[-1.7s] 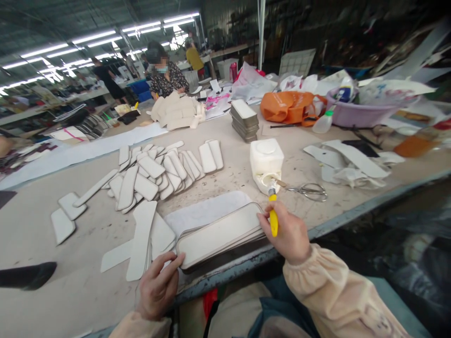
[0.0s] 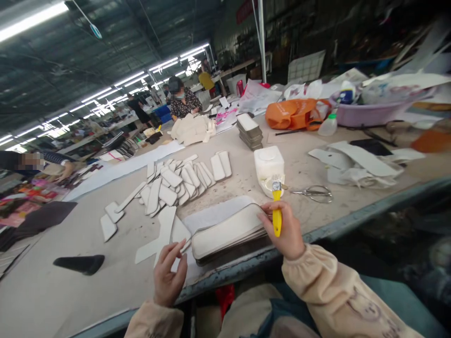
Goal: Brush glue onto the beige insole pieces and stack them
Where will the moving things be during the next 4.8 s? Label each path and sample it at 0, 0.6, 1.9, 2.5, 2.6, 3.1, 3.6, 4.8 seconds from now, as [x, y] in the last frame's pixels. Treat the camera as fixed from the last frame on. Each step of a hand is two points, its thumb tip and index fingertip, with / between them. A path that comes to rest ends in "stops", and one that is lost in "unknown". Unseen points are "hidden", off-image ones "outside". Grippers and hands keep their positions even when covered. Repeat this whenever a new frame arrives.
yellow-handled glue brush: [277, 214] [304, 174] [330, 179] [332, 178] [332, 179] [330, 178] [325, 183] hidden
white and beige layered insole: [228, 231] [244, 228] [272, 230] [276, 226] [276, 231] [277, 230] [278, 221] [249, 216]
left hand: [184, 254]/[186, 241] [251, 235]/[251, 242] [300, 256]/[300, 258] [304, 263]/[300, 255] [306, 267]/[301, 258] [303, 270]/[298, 260] [297, 265]/[295, 254] [246, 235]/[249, 224]
right hand: [262, 216]/[271, 210] [282, 180]/[296, 173] [308, 190]/[322, 180] [309, 186]/[322, 179] [311, 184]/[324, 179] [308, 185]/[322, 179] [305, 196]/[316, 183] unknown

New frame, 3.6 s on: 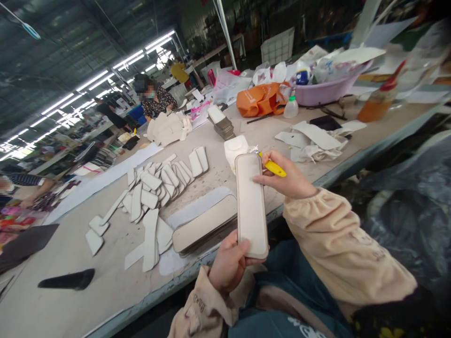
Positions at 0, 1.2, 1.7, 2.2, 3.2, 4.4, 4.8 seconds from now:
yellow-handled glue brush: [271, 165] hidden hidden [251, 179] [211, 212] [231, 211] [179, 250]
white and beige layered insole: [251, 206] [224, 206] [202, 181] [189, 166] stops
left hand: [251, 239]/[255, 231] [202, 224]/[209, 214] unknown

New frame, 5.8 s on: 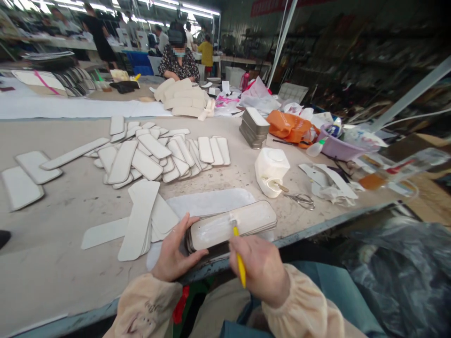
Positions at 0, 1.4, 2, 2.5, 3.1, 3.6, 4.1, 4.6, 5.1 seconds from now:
yellow-handled glue brush: [239, 253] hidden [325, 211] [296, 211] [285, 206] [281, 207] [278, 209] [276, 208] [233, 231]
white insole piece: [139, 220] [135, 214] [215, 223] [246, 225] [238, 221] [237, 223] [235, 223] [233, 223] [232, 225]
left hand: [203, 249]/[187, 214] [139, 234]/[118, 226] [196, 240]/[189, 244] [212, 213]/[211, 212] [182, 247]/[191, 237] [183, 252]/[199, 238] stops

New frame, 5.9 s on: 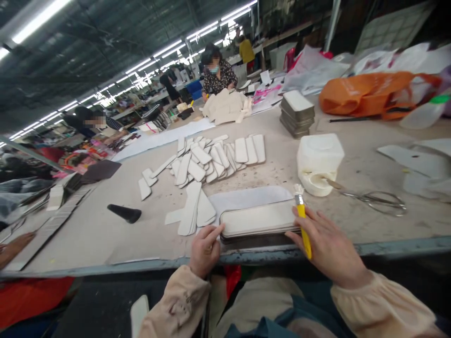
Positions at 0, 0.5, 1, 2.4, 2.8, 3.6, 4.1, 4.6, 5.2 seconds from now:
yellow-handled glue brush: [303, 223] [304, 224] [320, 219] [358, 245] [352, 246] [344, 245] [342, 241] [337, 240] [350, 243]
white insole piece: [259, 219] [264, 218] [260, 219] [280, 214] [277, 213] [264, 204] [265, 205] [265, 205] [270, 203]
beige insole piece: hidden hidden hidden [293, 224] [290, 222] [274, 210] [274, 211] [275, 212] [280, 208]
left hand: [214, 238]/[224, 226] [268, 243]/[262, 216] [227, 221]/[223, 212] [256, 178]/[252, 179] [251, 177]/[249, 179] [234, 175]/[245, 174] [234, 174]/[245, 173] [237, 174]/[250, 174] [241, 167]/[248, 168]
right hand: [290, 235]/[295, 225] [291, 237]/[295, 226] [301, 222]/[308, 216] [326, 238]/[343, 236] [319, 237]/[337, 236] [316, 240]/[334, 242] [313, 244]/[330, 239] [312, 247]/[326, 238] [326, 241]/[340, 243]

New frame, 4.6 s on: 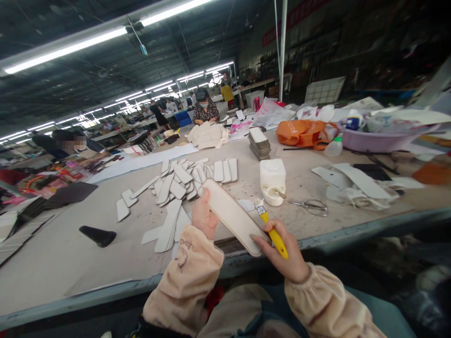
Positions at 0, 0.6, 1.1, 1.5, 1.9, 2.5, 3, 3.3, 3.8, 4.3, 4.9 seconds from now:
yellow-handled glue brush: [273, 232] [280, 233] [282, 235] [276, 234] [294, 230] [307, 219] [310, 199] [283, 189] [280, 187] [283, 188] [281, 197]
white insole piece: [234, 216] [238, 214] [241, 215] [238, 217] [220, 191] [221, 174] stops
beige insole piece: [234, 216] [237, 213] [241, 214] [240, 214] [223, 187] hidden hidden hidden hidden hidden hidden
left hand: [207, 189]/[217, 188] [209, 183]/[215, 184] [209, 180]/[209, 180] [238, 206]/[238, 203] [226, 185]/[223, 185] [207, 206]/[209, 193] [204, 244]/[201, 221] [202, 245]/[197, 221] [203, 246]/[198, 221] stops
right hand: [258, 239]/[267, 232] [267, 234]/[275, 234] [267, 235]/[275, 236] [264, 234]/[271, 235] [281, 228]/[287, 229] [301, 217]/[296, 209] [305, 194]/[301, 195] [276, 187]/[279, 193] [271, 188]/[275, 189] [273, 188]/[278, 192] [275, 198]/[277, 197]

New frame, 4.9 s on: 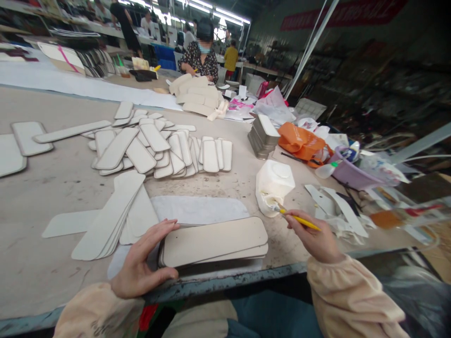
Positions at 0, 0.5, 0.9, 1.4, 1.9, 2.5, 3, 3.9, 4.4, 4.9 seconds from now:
yellow-handled glue brush: [297, 219] [284, 230] [267, 245] [221, 244] [299, 245] [243, 250] [298, 255] [302, 243] hidden hidden
left hand: [175, 269]/[173, 227] [178, 282]/[174, 228] [178, 282]/[167, 222] [178, 279]/[168, 221] [178, 272]/[169, 221] [178, 277]/[169, 221] [178, 273]/[170, 222] [178, 268]/[171, 223] [126, 230]/[111, 213] [103, 234]/[84, 220]

